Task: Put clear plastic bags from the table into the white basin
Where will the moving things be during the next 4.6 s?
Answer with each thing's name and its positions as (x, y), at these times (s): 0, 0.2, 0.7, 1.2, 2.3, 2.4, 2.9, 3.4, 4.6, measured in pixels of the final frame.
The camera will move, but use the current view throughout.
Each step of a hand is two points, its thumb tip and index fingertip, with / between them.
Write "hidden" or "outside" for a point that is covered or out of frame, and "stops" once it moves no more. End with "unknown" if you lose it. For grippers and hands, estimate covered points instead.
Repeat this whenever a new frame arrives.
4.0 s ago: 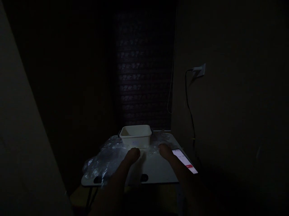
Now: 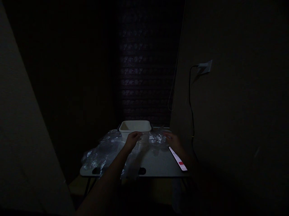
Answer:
clear plastic bag: (154, 145) (156, 145) (156, 157) (155, 160) (161, 156) (162, 157) (164, 160) (163, 160) (160, 162)
left hand: (141, 134)/(142, 135) (145, 140)/(146, 140) (143, 163)/(150, 159) (149, 159)/(152, 158) unknown
right hand: (165, 137)/(161, 134) (171, 143)/(166, 140) (172, 158)/(164, 152) (159, 164)/(157, 154) (171, 152)/(169, 149) (172, 152)/(170, 150) (170, 151)/(169, 152) (168, 149)/(165, 143) (163, 150)/(161, 150)

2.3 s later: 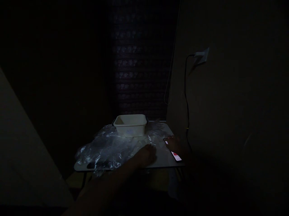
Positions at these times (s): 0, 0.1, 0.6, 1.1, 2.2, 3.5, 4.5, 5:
clear plastic bag: (157, 148) (157, 149) (159, 151) (158, 151) (155, 154) stops
right hand: (166, 143)/(164, 141) (167, 144)/(165, 142) (165, 143)/(164, 144) (163, 141)/(161, 136) (158, 143)/(157, 142) (157, 157)/(155, 149) (162, 176)/(157, 158) (162, 168)/(156, 162)

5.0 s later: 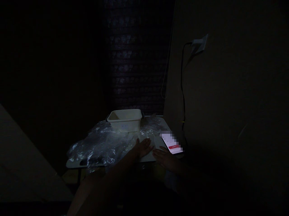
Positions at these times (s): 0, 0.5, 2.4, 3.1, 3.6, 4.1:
clear plastic bag: (150, 149) (150, 149) (144, 149) stops
left hand: (152, 148)/(152, 142) (153, 147)/(152, 141) (136, 133)/(135, 140) (136, 133)/(136, 139) (141, 133)/(142, 137) (138, 149)/(138, 146)
right hand: (158, 162)/(151, 156) (161, 169)/(154, 165) (138, 156)/(135, 146) (135, 152)/(136, 152) (150, 141)/(150, 143) (152, 140)/(152, 143)

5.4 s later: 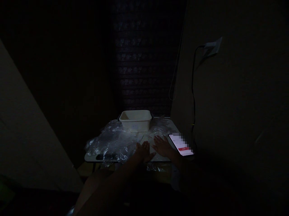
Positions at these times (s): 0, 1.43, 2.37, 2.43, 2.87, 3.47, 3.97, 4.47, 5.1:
clear plastic bag: (154, 149) (154, 142) (155, 142) stops
right hand: (153, 147)/(153, 140) (165, 153)/(161, 151) (167, 147)/(166, 144) (167, 148)/(166, 143) (167, 148)/(167, 142) (169, 149)/(168, 142) (169, 150)/(168, 142) (170, 147)/(168, 144) (160, 154)/(162, 146)

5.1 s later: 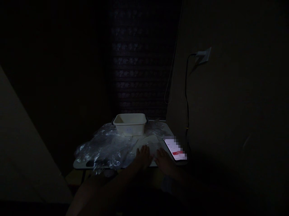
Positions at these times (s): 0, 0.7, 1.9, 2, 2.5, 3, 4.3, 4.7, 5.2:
left hand: (152, 156)/(149, 148) (155, 156)/(153, 147) (153, 154)/(145, 145) (153, 153)/(145, 145) (152, 153)/(150, 146) (151, 150)/(146, 144) (160, 164)/(159, 160) (155, 168)/(156, 167) (156, 167)/(156, 167)
right hand: (154, 158)/(156, 151) (151, 152)/(149, 147) (154, 153)/(154, 147) (154, 151)/(154, 145) (151, 152)/(151, 146) (153, 149)/(155, 143) (159, 139)/(158, 136) stops

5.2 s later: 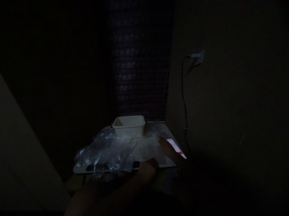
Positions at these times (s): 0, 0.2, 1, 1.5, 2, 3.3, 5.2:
left hand: (157, 169)/(157, 169) (157, 170)/(156, 170) (156, 169)/(156, 168) (157, 172)/(158, 165) (149, 145)/(150, 151) (141, 143)/(143, 141) unknown
right hand: (159, 140)/(157, 138) (159, 140)/(156, 139) (159, 140)/(157, 139) (160, 139)/(157, 138) (163, 134)/(157, 138) (157, 142)/(155, 142) (162, 141)/(160, 139)

